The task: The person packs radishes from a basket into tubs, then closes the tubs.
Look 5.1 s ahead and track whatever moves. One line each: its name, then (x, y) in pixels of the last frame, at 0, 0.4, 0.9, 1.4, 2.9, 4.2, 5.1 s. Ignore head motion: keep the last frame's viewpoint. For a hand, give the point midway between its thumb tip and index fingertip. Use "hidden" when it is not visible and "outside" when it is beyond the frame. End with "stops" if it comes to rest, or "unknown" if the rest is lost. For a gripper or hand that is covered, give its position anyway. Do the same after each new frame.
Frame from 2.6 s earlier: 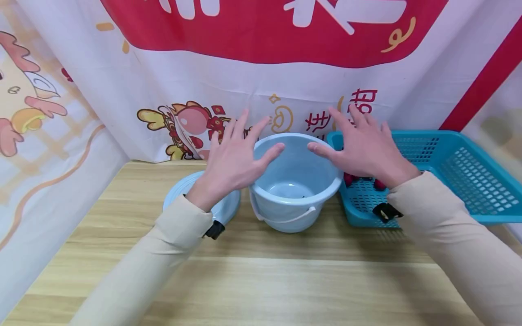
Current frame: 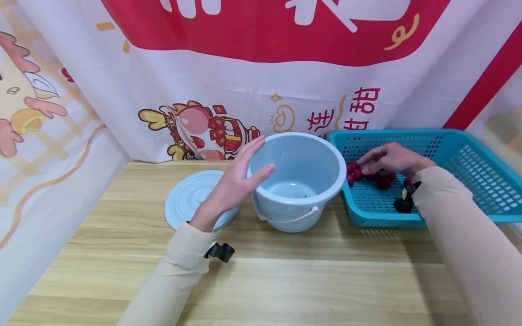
small red radish: (357, 174) (357, 174) (356, 173) (355, 165) (316, 125) (293, 147) (270, 190)
right hand: (355, 165) (354, 171) (352, 171) (351, 160) (315, 123) (291, 147) (307, 133)

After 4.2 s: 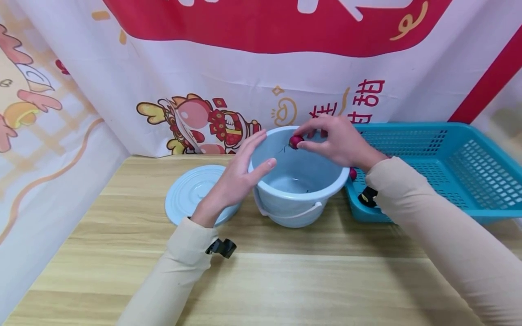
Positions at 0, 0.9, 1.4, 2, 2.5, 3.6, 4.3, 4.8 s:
small red radish: (295, 141) (272, 185) stops
small red radish: (376, 168) (376, 168) (376, 168) (376, 168) (376, 168) (371, 163) (364, 142) (347, 124)
right hand: (293, 141) (309, 127) (354, 124) (365, 144) (368, 159) (366, 161) (358, 139) (344, 121)

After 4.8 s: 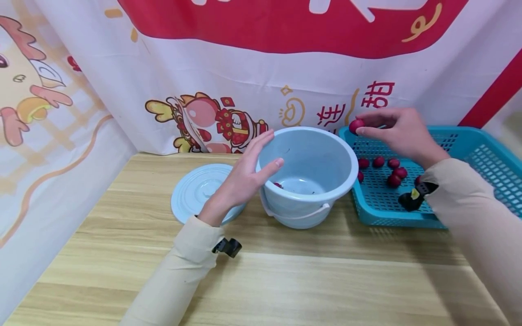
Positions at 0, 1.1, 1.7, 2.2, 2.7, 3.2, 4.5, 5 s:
small red radish: (356, 126) (309, 137) (307, 140) (308, 142) (319, 191) stops
right hand: (352, 123) (307, 137) (305, 140) (305, 142) (305, 143) (315, 132) (353, 168) (353, 172)

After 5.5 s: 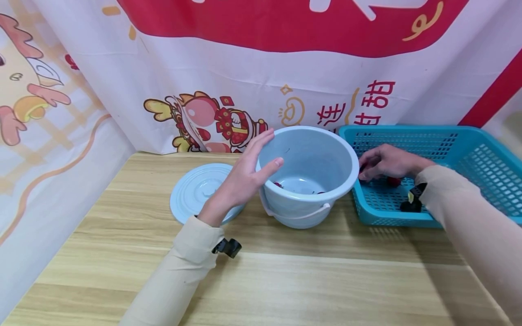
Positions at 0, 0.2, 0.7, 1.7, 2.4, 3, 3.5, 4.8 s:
small red radish: (361, 172) (362, 172) (362, 163) (347, 121) (314, 130) (310, 138) (309, 181) (309, 181)
right hand: (350, 173) (351, 173) (355, 161) (341, 121) (311, 132) (308, 139) (309, 141) (359, 123)

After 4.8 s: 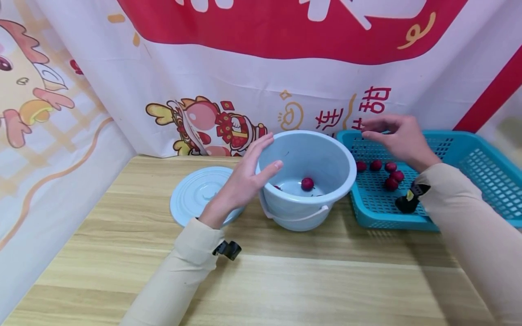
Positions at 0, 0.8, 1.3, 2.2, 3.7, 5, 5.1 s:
small red radish: hidden hidden hidden (360, 165) (357, 146) (334, 124) (332, 124)
right hand: (356, 127) (355, 148) (352, 161) (347, 168) (351, 144) (330, 122) (328, 123)

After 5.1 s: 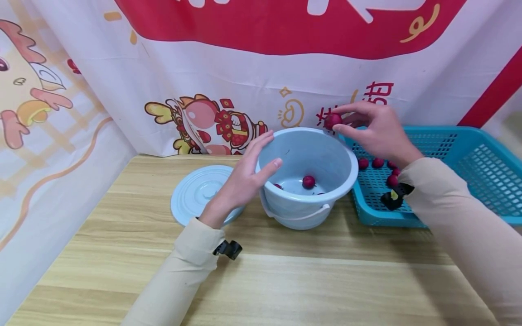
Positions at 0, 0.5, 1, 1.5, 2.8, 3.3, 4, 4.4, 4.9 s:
small red radish: (333, 121) (316, 128) (310, 136) (309, 139) (298, 180) stops
right hand: (329, 120) (313, 128) (307, 137) (307, 139) (324, 128) (355, 132) (360, 148) (360, 156) (359, 159)

